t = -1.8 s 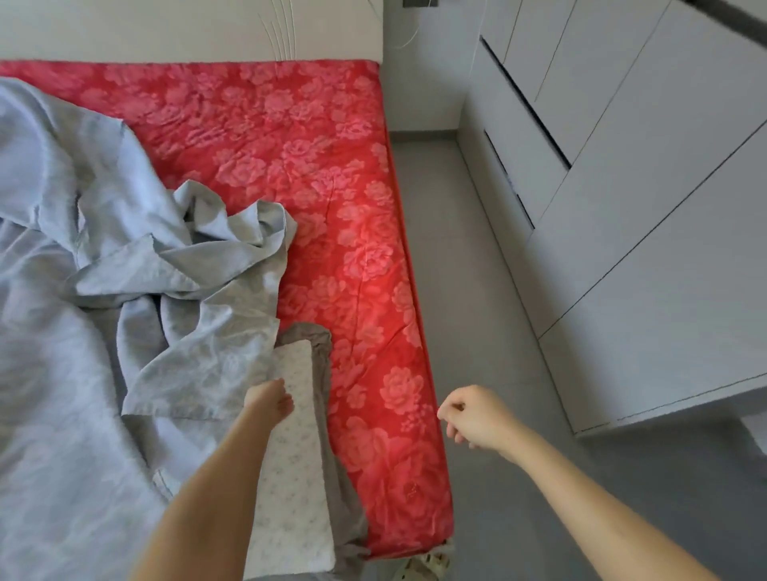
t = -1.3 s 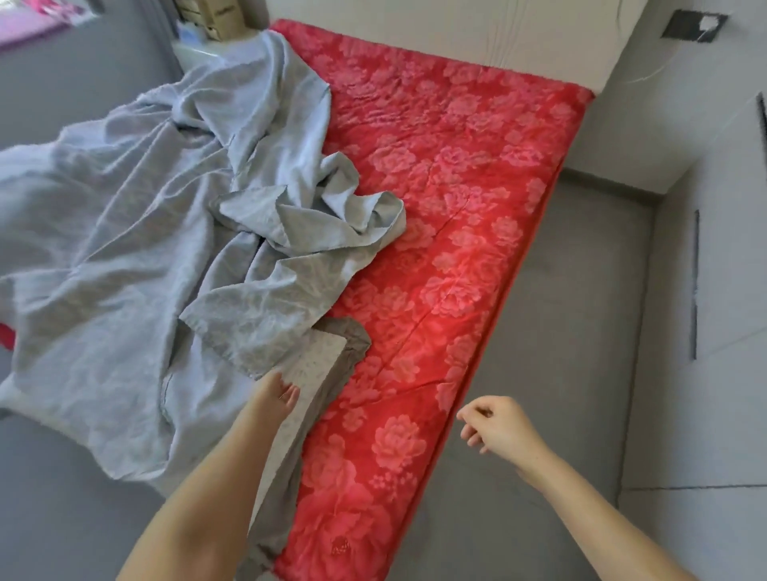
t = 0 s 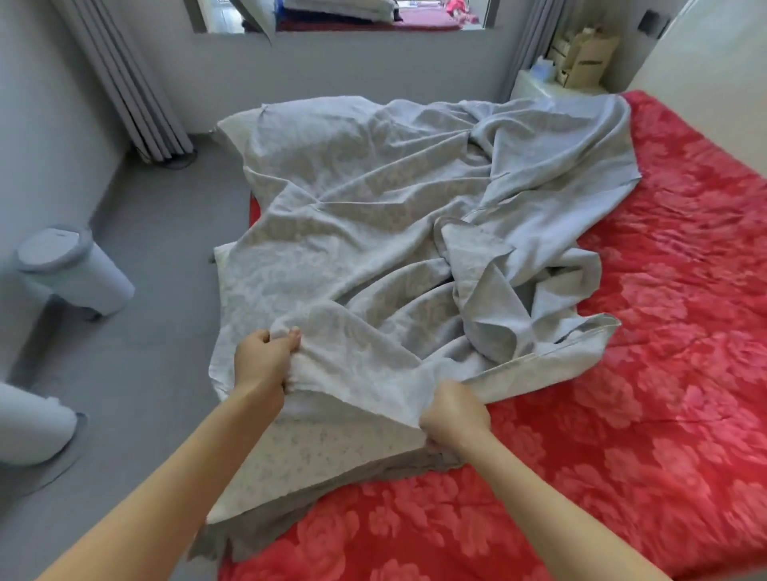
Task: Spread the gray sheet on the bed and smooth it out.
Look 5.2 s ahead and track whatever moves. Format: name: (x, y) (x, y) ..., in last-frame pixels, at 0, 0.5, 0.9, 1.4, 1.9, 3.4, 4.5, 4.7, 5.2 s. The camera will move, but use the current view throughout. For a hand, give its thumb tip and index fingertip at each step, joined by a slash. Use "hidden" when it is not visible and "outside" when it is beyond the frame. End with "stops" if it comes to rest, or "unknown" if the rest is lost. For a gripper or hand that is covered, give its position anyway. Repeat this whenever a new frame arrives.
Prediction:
gray patterned bed sheet: (413, 234) hidden outside (498, 391) (433, 289) outside outside outside outside

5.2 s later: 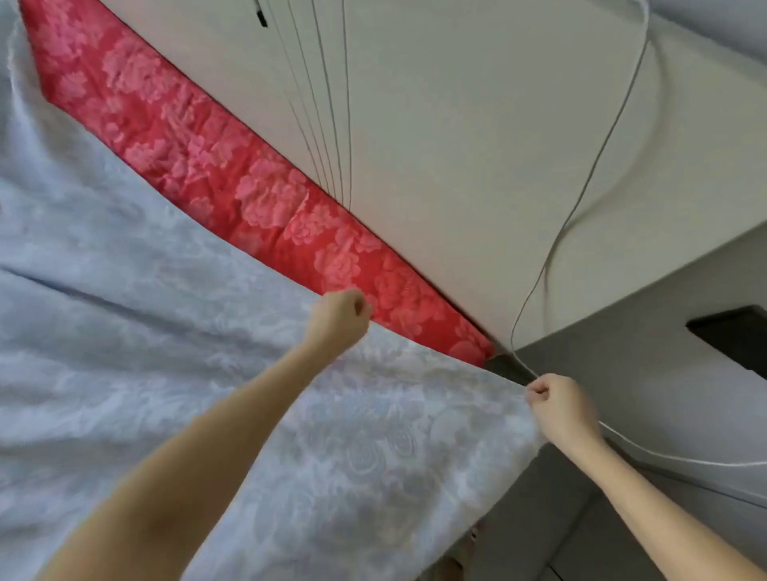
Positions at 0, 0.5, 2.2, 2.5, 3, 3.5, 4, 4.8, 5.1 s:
gray patterned bed sheet: (156, 371) (310, 398) (335, 360) (342, 357) (341, 345) (157, 273) (94, 254) (123, 215) (126, 242)
left hand: (360, 303)/(360, 312) (326, 296)/(318, 294) (345, 248)/(349, 249) (364, 227)/(358, 225) (379, 239)/(391, 226) (225, 274)/(218, 261) (195, 271)/(180, 267) (205, 191)/(186, 185) (206, 186)/(198, 180)
right hand: (529, 392)/(522, 397) (529, 403)/(523, 407) (489, 354)/(474, 361) (508, 368)/(501, 384) (522, 379)/(517, 387) (333, 255)/(336, 258) (260, 170)/(270, 164) (214, 76)/(216, 84) (209, 114)/(212, 110)

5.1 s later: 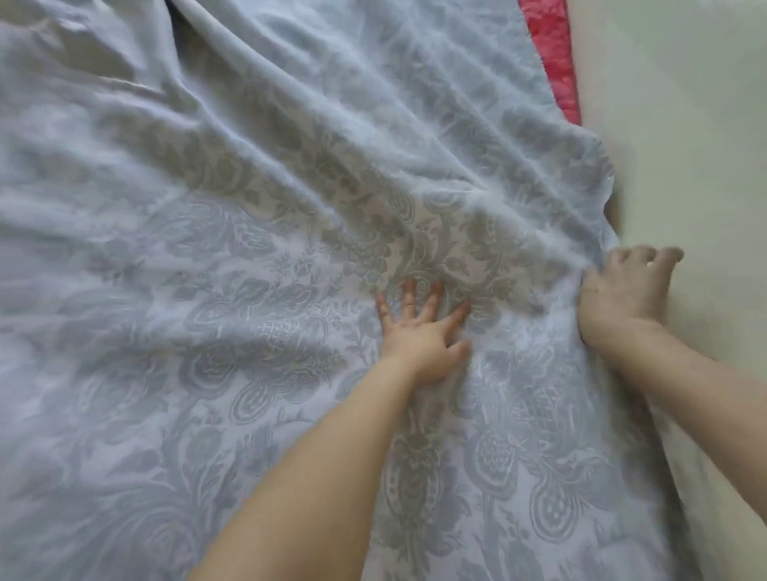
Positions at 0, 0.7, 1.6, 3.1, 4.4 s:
gray patterned bed sheet: (300, 276) (249, 189) (249, 189) (249, 189) hidden
left hand: (472, 332)/(466, 302) outside unknown
right hand: (607, 277)/(603, 265) outside/(346, 479) unknown

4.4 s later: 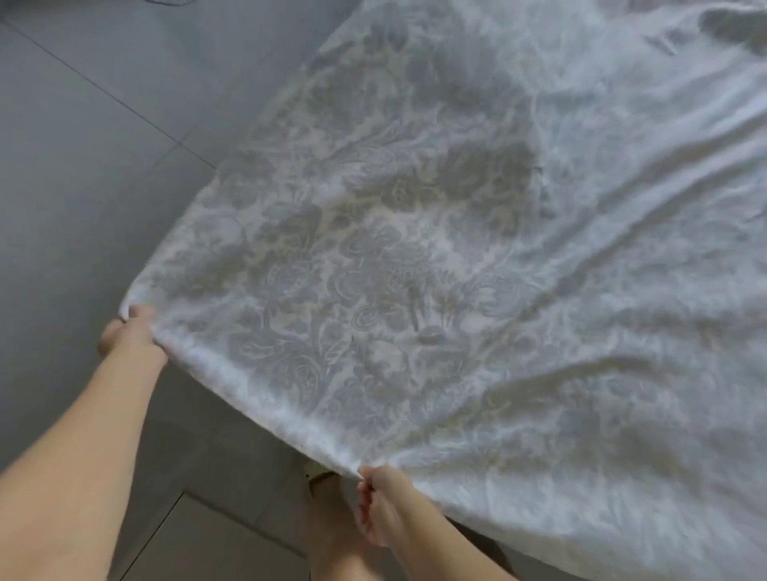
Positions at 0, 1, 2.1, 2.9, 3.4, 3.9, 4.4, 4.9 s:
gray patterned bed sheet: (503, 264) outside outside outside outside outside outside outside
left hand: (146, 305)/(151, 319) (696, 375)/(680, 356) outside outside outside outside outside unknown
right hand: (350, 465)/(358, 475) (753, 572)/(742, 570) outside outside outside outside outside unknown

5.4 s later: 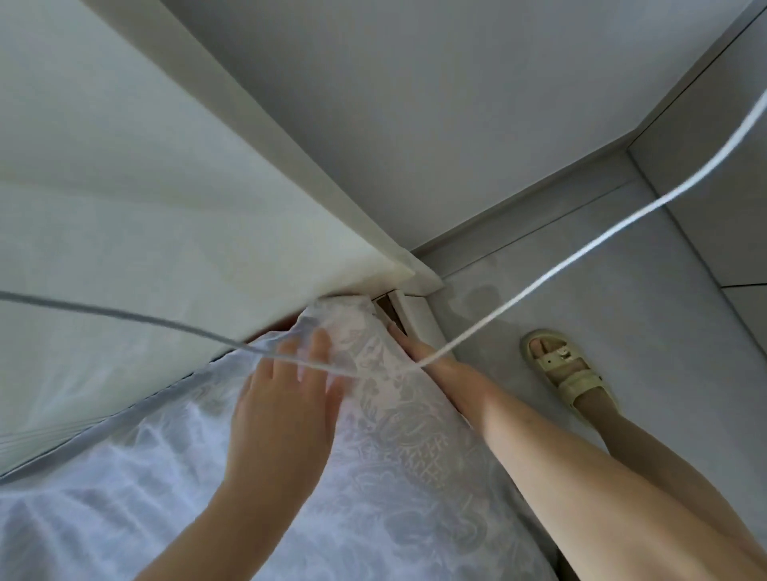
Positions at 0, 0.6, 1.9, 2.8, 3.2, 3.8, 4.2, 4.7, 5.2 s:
gray patterned bed sheet: (348, 491) (248, 469) (350, 543) (375, 504) (358, 491) (388, 505) (385, 525) outside outside
left hand: (340, 376)/(322, 346) (352, 312)/(354, 316) (480, 402)/(440, 399) (435, 351)/(415, 358) (442, 346)/(412, 345) (448, 357)/(422, 351) (485, 364)/(426, 381) (327, 403)/(359, 410) outside
right hand: (384, 321)/(365, 333) (413, 324)/(395, 334) (488, 457)/(480, 488) (477, 420)/(452, 420) (443, 410)/(417, 427) (466, 413)/(456, 439) (483, 417)/(453, 470) (453, 404)/(470, 453) outside

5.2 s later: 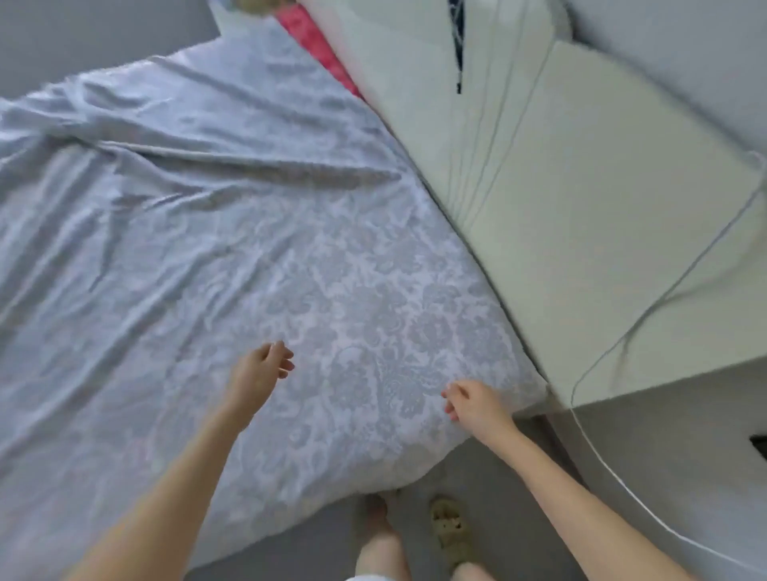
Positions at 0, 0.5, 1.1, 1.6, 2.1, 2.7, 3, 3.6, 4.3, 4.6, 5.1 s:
gray patterned bed sheet: (228, 276) (228, 276) (228, 276) (228, 276) (228, 276) (228, 276) (228, 276) outside outside outside outside
left hand: (280, 340)/(294, 359) outside unknown
right hand: (449, 386)/(448, 409) (53, 556)/(100, 550) outside outside outside outside outside outside outside outside outside

